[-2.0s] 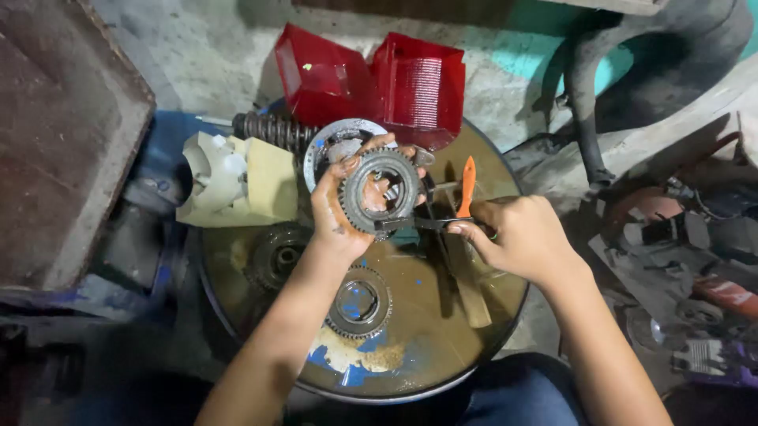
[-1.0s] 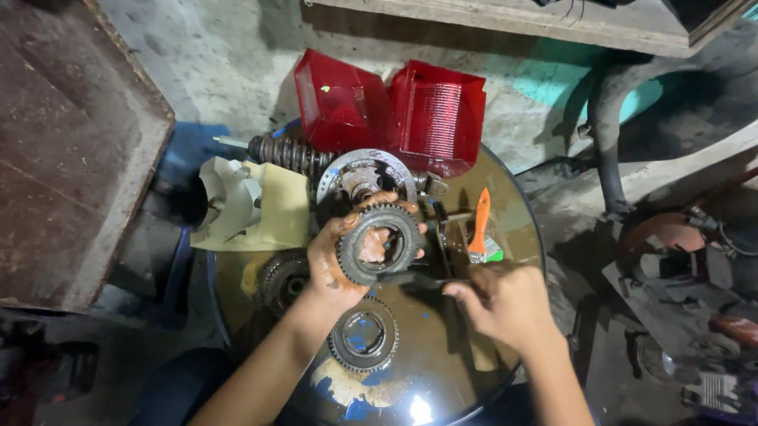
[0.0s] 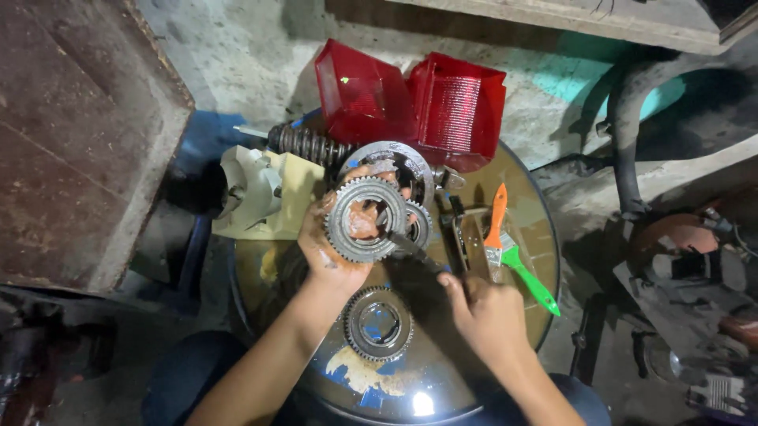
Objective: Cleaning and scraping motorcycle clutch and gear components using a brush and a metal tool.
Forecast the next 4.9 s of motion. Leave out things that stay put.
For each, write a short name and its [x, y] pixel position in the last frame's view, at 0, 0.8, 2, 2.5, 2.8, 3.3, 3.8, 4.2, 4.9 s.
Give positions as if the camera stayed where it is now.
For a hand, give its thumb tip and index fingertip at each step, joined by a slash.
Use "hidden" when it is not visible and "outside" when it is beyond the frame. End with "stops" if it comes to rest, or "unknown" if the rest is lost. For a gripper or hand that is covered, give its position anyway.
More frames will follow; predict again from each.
dark steel ring gear: [367, 220] [370, 222] [392, 246] [387, 251] [383, 247] [388, 249] [375, 237] [386, 248] [383, 244]
black-handled wire brush: [434, 265] [431, 272] [448, 287] [440, 294] [445, 290] [442, 289] [456, 289] [447, 289] [452, 283]
left hand: [329, 196]/[368, 169] [336, 200]/[371, 171] [376, 223]/[415, 205] [374, 232]/[413, 210] [368, 226]/[408, 204] [373, 225]/[412, 206] [345, 239]/[396, 196] [371, 225]/[409, 204] [365, 217]/[403, 199]
right hand: [446, 281]/[472, 306] [442, 284]/[464, 314] [450, 294]/[479, 294] [441, 304]/[473, 303] [446, 299]/[476, 298] [442, 297]/[470, 295] [456, 297]/[484, 296] [449, 295]/[478, 294] [452, 295]/[478, 293]

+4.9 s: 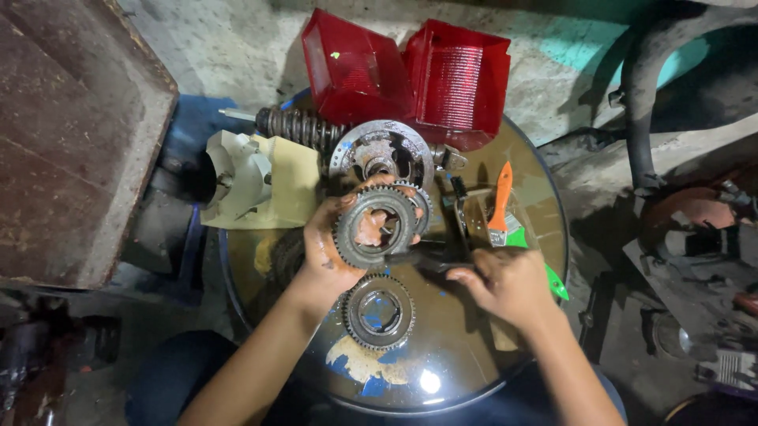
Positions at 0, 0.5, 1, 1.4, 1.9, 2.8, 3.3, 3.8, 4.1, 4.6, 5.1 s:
black-handled wire brush: [452, 265] [437, 276] [455, 266] [450, 267] [448, 267] [444, 267] [435, 275] [444, 265] [450, 260] [434, 274] [430, 275]
left hand: [355, 199]/[396, 178] [354, 199]/[393, 177] [343, 197]/[387, 171] [350, 198]/[388, 175] [362, 198]/[388, 176] [373, 229]/[393, 171] [364, 232]/[391, 172] [371, 227]/[387, 167] [368, 215]/[386, 166] [352, 204]/[382, 167] [341, 200]/[374, 168]
right hand: [452, 277]/[480, 274] [437, 286]/[465, 281] [454, 274]/[488, 277] [448, 277]/[483, 280] [448, 277]/[480, 278] [445, 277]/[475, 280] [436, 282]/[461, 280] [443, 275]/[467, 272] [452, 270]/[478, 268] [437, 282]/[461, 277] [431, 283]/[454, 275]

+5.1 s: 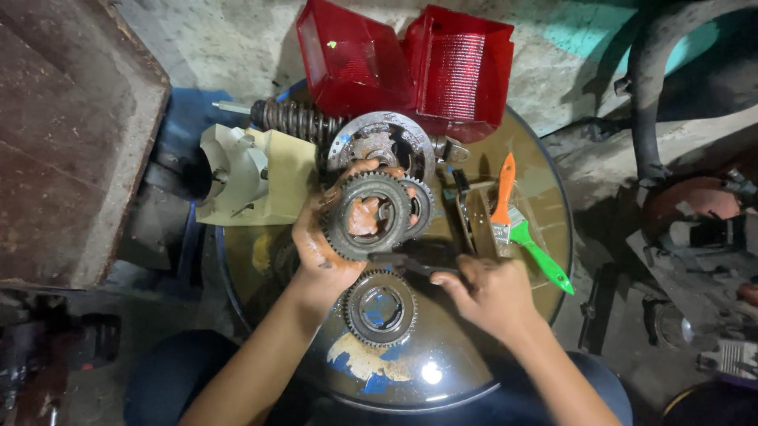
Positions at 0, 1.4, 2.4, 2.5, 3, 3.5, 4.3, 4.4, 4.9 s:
dark steel ring gear: [367, 217] [364, 217] [370, 234] [369, 229] [366, 235] [371, 239] [366, 237] [369, 239] [381, 249]
black-handled wire brush: [434, 271] [436, 270] [444, 246] [440, 250] [442, 266] [453, 250] [427, 281] [430, 282] [437, 283]
left hand: [344, 196]/[377, 163] [329, 188]/[372, 163] [338, 216]/[381, 189] [336, 213]/[377, 184] [354, 221]/[391, 189] [344, 222]/[385, 188] [327, 232]/[379, 194] [343, 263]/[385, 196] [359, 230]/[405, 210]
right hand: [435, 279]/[458, 271] [440, 277]/[467, 282] [456, 257]/[487, 288] [449, 259]/[479, 291] [443, 274]/[477, 282] [457, 259]/[483, 263] [429, 292]/[467, 299] [432, 291]/[472, 298] [436, 295]/[476, 295]

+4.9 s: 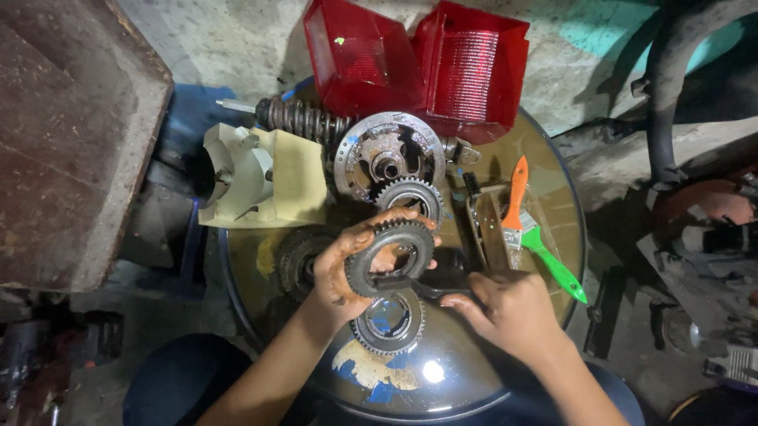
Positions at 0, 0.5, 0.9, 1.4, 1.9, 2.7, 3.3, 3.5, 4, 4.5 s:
dark steel ring gear: [390, 258] [399, 261] [395, 262] [383, 253] [399, 267] [390, 262] [385, 259] [397, 266] [409, 274] [403, 271]
black-handled wire brush: [445, 291] [434, 293] [433, 297] [439, 286] [434, 297] [454, 285] [472, 263] [470, 263] [461, 274] [464, 273]
left hand: [367, 239]/[414, 217] [374, 240]/[422, 218] [374, 243]/[418, 219] [349, 268]/[403, 207] [379, 248]/[425, 229] [367, 249]/[415, 220] [358, 240]/[405, 212] [371, 249]/[417, 220] [388, 260]/[438, 231] [378, 245]/[429, 222]
right hand: [445, 303]/[487, 304] [437, 305]/[478, 316] [435, 307]/[472, 318] [445, 295]/[490, 310] [437, 308]/[473, 310] [462, 296]/[482, 281] [477, 276]/[510, 287] [472, 272]/[504, 282] [464, 283]/[487, 280] [468, 283]/[497, 278]

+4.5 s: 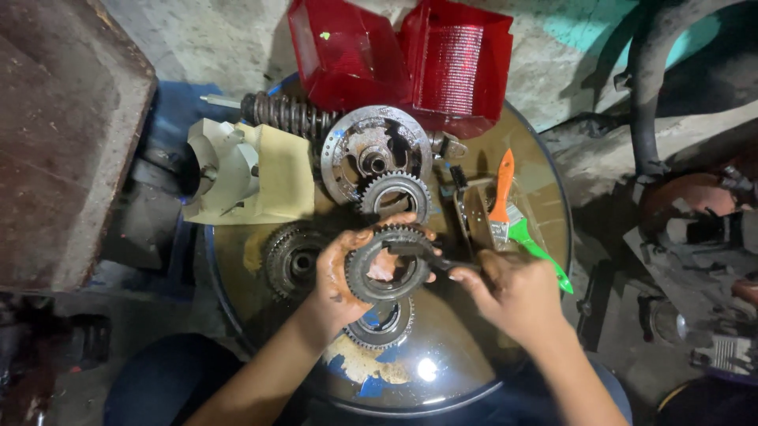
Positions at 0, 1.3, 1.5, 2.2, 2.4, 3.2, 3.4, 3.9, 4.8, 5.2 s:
dark steel ring gear: [388, 264] [392, 275] [398, 277] [363, 262] [368, 256] [364, 258] [363, 257] [344, 287] [360, 240] [371, 239]
black-handled wire brush: [451, 265] [527, 227] [510, 227] [445, 240] [441, 266] [450, 247] [462, 242] [449, 249] [460, 270] [446, 261]
left hand: [363, 238]/[415, 215] [358, 249]/[411, 244] [363, 251]/[414, 251] [371, 266]/[411, 237] [306, 261]/[397, 245] [368, 254]/[417, 223] [327, 231]/[406, 230] [277, 240]/[343, 279] [308, 225]/[376, 199] [361, 222]/[397, 204]
right hand: [455, 275]/[484, 270] [478, 268]/[470, 255] [465, 274]/[455, 265] [456, 276]/[439, 299] [449, 284]/[438, 309] [461, 280]/[453, 310] [470, 274]/[460, 301] [458, 279]/[446, 307] [477, 281]/[490, 308] [460, 265]/[480, 289]

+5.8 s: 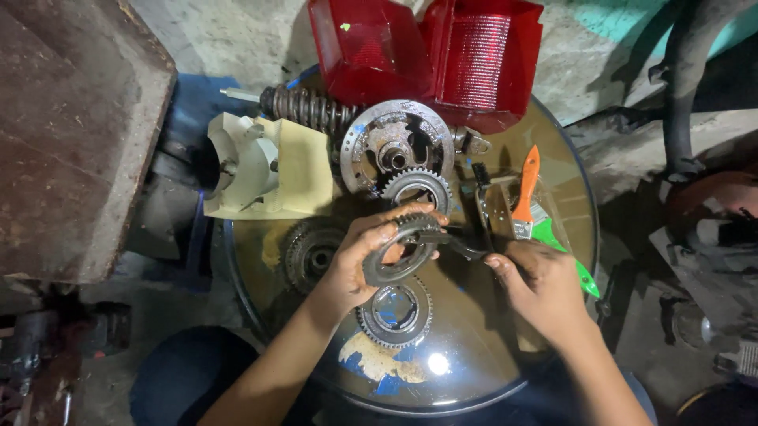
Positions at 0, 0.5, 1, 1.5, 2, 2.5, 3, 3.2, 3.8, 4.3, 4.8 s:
dark steel ring gear: [402, 250] [411, 258] [405, 258] [413, 267] [406, 265] [412, 268] [405, 263] [403, 263] [403, 266] [398, 262] [399, 259]
black-handled wire brush: [478, 254] [453, 270] [475, 259] [449, 277] [470, 264] [450, 275] [463, 263] [462, 262] [449, 272] [462, 264] [456, 266]
left hand: [389, 246]/[431, 216] [397, 241]/[447, 227] [388, 248]/[439, 229] [412, 250]/[454, 236] [390, 238]/[447, 237] [410, 238]/[452, 236] [411, 238]/[449, 233] [406, 236]/[445, 235] [423, 229]/[455, 238] [395, 227]/[442, 233] [400, 224]/[433, 228]
right hand: [495, 256]/[510, 273] [456, 274]/[474, 271] [488, 268]/[505, 260] [458, 282]/[475, 278] [479, 270]/[496, 269] [455, 280]/[475, 274] [469, 270]/[494, 270] [470, 268]/[491, 270] [457, 276]/[494, 293] [472, 270]/[510, 292] [460, 270]/[495, 295]

